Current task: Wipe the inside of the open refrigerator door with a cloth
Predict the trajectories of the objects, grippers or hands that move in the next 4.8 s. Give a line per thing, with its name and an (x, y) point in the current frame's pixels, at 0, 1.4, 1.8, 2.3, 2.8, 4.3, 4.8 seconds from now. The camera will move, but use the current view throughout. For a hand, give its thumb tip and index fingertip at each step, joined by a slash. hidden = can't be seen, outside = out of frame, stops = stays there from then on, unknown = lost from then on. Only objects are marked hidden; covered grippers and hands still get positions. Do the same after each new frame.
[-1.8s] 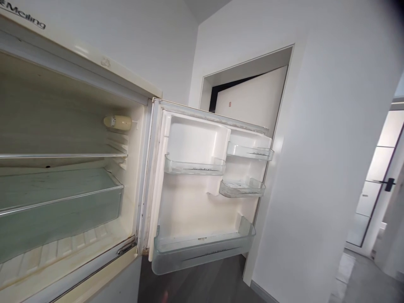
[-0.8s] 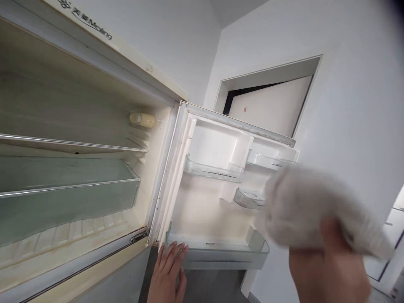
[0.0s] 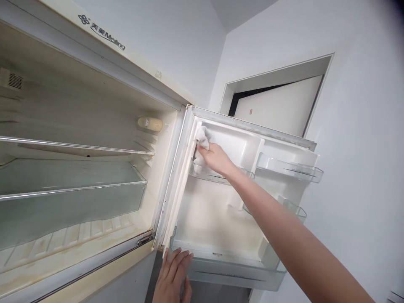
white cleaning cloth: (201, 147) (228, 142) (232, 139) (210, 150) (227, 139) hidden (204, 159)
right hand: (199, 145)/(197, 153) (232, 145)/(227, 147) (230, 148)/(231, 144) (214, 157)/(201, 148) (229, 148)/(224, 140) unknown

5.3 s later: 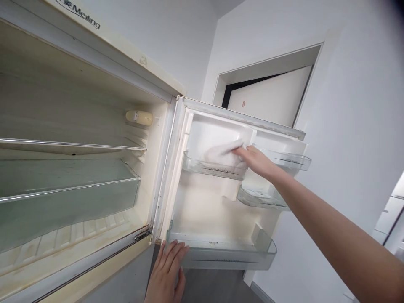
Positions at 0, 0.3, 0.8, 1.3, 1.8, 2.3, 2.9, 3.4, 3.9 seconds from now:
white cleaning cloth: (241, 147) (270, 144) (234, 174) (198, 165) (236, 170) (200, 165) (208, 176) (235, 188) (207, 181)

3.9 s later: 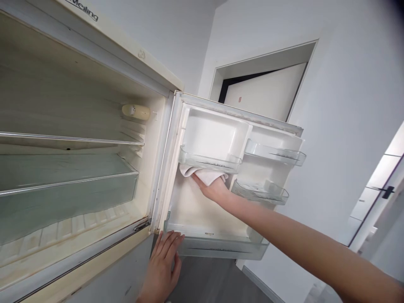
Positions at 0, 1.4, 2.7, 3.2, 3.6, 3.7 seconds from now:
white cleaning cloth: (204, 174) (189, 158) (262, 129) (263, 129) (264, 130) hidden
left hand: (174, 253)/(183, 236) (165, 256)/(175, 240) (169, 255)/(176, 239) stops
right hand: (204, 182)/(189, 172) (184, 170)/(164, 164) (256, 124)/(255, 134) unknown

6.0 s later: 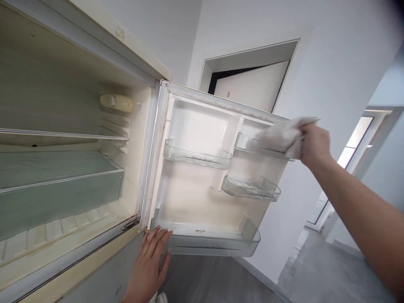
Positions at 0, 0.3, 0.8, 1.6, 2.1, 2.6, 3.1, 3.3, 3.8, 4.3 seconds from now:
white cleaning cloth: (284, 137) hidden hidden (259, 143) (299, 171) (263, 162) (246, 169) (255, 170) (249, 167) (256, 171)
left hand: (166, 251)/(171, 233) (164, 251)/(170, 233) (163, 252)/(169, 234) (162, 251)/(170, 233) (163, 252)/(169, 234) (159, 254)/(166, 236) (158, 254)/(165, 236) (159, 254)/(166, 236) stops

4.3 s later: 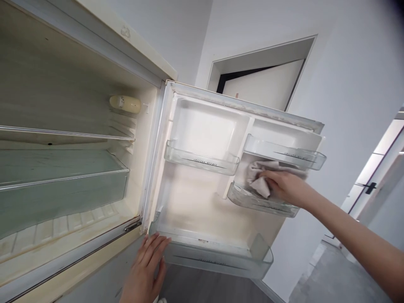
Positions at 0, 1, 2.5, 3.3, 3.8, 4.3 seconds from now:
white cleaning cloth: (265, 178) (261, 191) (270, 204) hidden hidden (276, 245)
right hand: (268, 179)/(259, 179) (270, 186)/(263, 192) (273, 210)/(270, 196) unknown

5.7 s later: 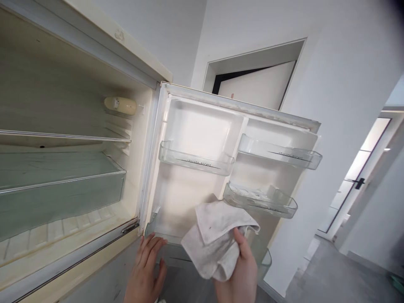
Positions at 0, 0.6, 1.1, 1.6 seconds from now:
white cleaning cloth: (218, 238) (185, 181) (178, 209) (199, 189)
right hand: (237, 227)/(227, 216) (165, 188)/(167, 171) (171, 223)/(160, 215) (185, 200)/(186, 183)

